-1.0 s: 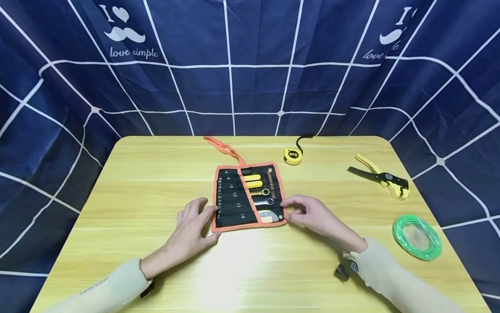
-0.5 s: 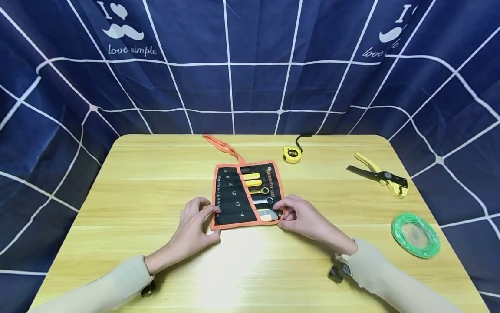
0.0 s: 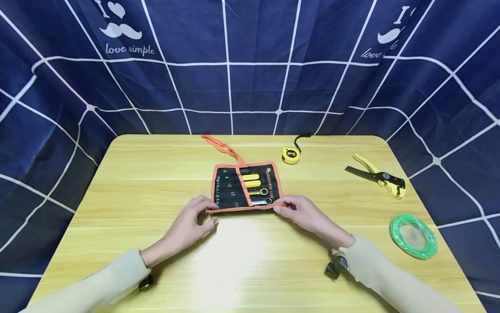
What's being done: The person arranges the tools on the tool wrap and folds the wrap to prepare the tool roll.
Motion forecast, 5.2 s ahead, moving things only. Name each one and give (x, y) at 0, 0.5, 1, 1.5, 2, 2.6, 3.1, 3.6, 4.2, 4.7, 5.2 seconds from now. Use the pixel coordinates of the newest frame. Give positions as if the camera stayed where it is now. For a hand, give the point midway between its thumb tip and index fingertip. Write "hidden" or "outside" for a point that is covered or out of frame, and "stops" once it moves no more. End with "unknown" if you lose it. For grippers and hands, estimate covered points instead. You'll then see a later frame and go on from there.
black and orange tool wrap: (247, 190) (246, 191) (246, 191) (247, 191) (249, 190) (248, 189) (247, 188) (246, 187) (246, 185) (248, 182) (247, 178)
left hand: (225, 216) (227, 207) (226, 207) (229, 206) (230, 201) (225, 189) (225, 187) (232, 192) (228, 190) (227, 182) (224, 173)
right hand: (280, 210) (282, 205) (285, 203) (279, 199) (281, 202) (284, 192) (279, 190) (279, 186) (281, 179) (280, 175) (277, 173)

